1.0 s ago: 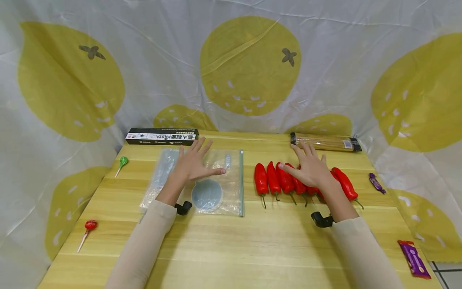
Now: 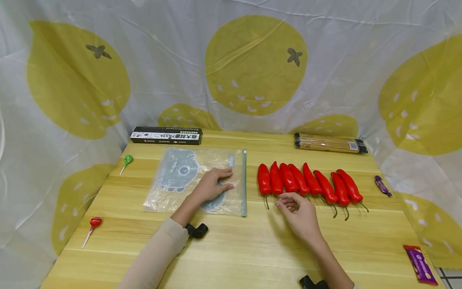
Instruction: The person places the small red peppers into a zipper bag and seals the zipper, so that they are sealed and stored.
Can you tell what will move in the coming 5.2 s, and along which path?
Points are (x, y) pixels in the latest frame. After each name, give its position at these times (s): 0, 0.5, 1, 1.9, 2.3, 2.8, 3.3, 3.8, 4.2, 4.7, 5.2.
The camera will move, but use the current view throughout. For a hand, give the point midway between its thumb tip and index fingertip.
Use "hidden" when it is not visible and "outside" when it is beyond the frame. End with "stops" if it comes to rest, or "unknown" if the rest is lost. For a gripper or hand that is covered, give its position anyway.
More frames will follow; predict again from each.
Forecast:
small red pepper: (264, 180) (264, 180) (264, 180) (253, 175) (237, 170) (230, 170) (222, 167) (225, 164) stops
small red pepper: (276, 179) (276, 179) (276, 179) (276, 179) (276, 179) (276, 179) (276, 179) (276, 179) (271, 176) (270, 178) (266, 182)
right hand: (273, 201) (261, 206) (260, 205) (270, 186) (251, 176) (254, 167) (252, 163) (260, 164) (276, 186) (273, 197) (276, 195)

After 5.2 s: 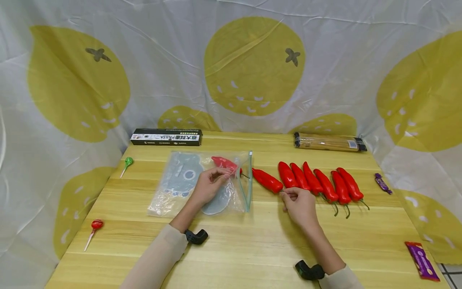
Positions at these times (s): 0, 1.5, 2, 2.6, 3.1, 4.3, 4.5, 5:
small red pepper: (267, 181) (238, 177) (237, 181) (212, 181) stops
small red pepper: (287, 176) (287, 176) (287, 176) (287, 176) (287, 176) (289, 177) (286, 176) (261, 186)
right hand: (277, 194) (254, 176) (263, 178) (246, 175) (273, 188) (292, 195) (295, 192) (281, 196)

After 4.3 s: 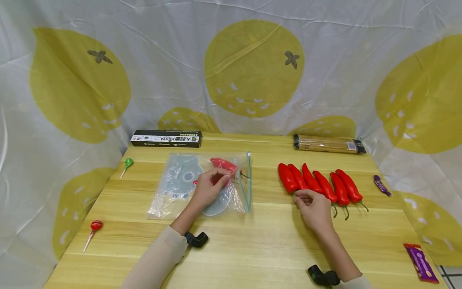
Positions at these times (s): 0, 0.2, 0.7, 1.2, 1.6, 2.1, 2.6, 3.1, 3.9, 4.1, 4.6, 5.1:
small red pepper: (288, 178) (285, 177) (260, 187) (234, 190) (228, 190) (229, 193) (229, 192) (222, 189) (225, 193) stops
right hand: (291, 196) (294, 193) (280, 197) (252, 193) (251, 185) (258, 194) (256, 193) (248, 184) (290, 191) (300, 195) (304, 200) (305, 201)

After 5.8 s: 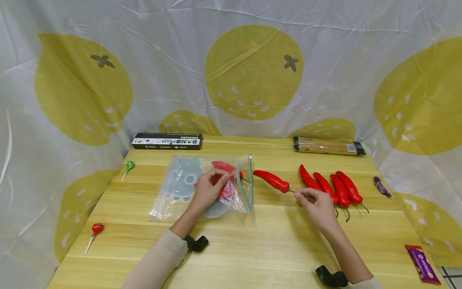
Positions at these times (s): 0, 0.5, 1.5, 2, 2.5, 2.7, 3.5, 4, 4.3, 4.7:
small red pepper: (272, 181) (240, 185) (229, 184) (216, 182) stops
small red pepper: (309, 180) (309, 180) (309, 180) (309, 180) (309, 180) (309, 180) (310, 183) (309, 182) (284, 185) (255, 179)
right hand: (290, 195) (258, 191) (259, 183) (248, 178) (280, 187) (299, 190) (321, 202) (322, 198) (309, 193) (277, 184)

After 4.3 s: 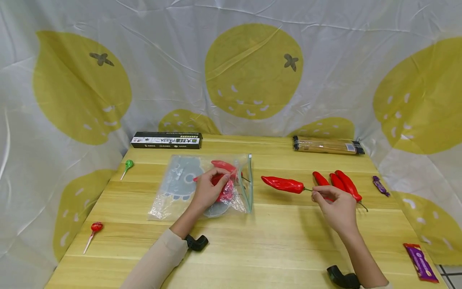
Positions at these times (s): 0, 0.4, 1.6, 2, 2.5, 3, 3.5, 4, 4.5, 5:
small red pepper: (284, 185) (254, 178) (231, 172) (219, 168) stops
small red pepper: (321, 180) (321, 180) (321, 180) (321, 180) (321, 180) (321, 180) (321, 180) (326, 188) (303, 182) (254, 182)
right hand: (308, 192) (276, 183) (259, 171) (250, 168) (262, 170) (307, 188) (328, 206) (330, 212) (319, 203) (273, 194)

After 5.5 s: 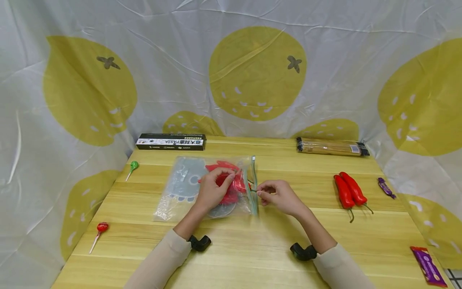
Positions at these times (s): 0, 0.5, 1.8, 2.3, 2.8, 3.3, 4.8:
small red pepper: (235, 185) (231, 186) (226, 188) (226, 188) (226, 188) (226, 188) hidden
small red pepper: (344, 192) (344, 192) (344, 192) (344, 192) (344, 192) (341, 188) (238, 174)
right hand: (253, 194) (253, 184) (272, 184) (337, 203) (346, 217) (348, 210) (250, 179)

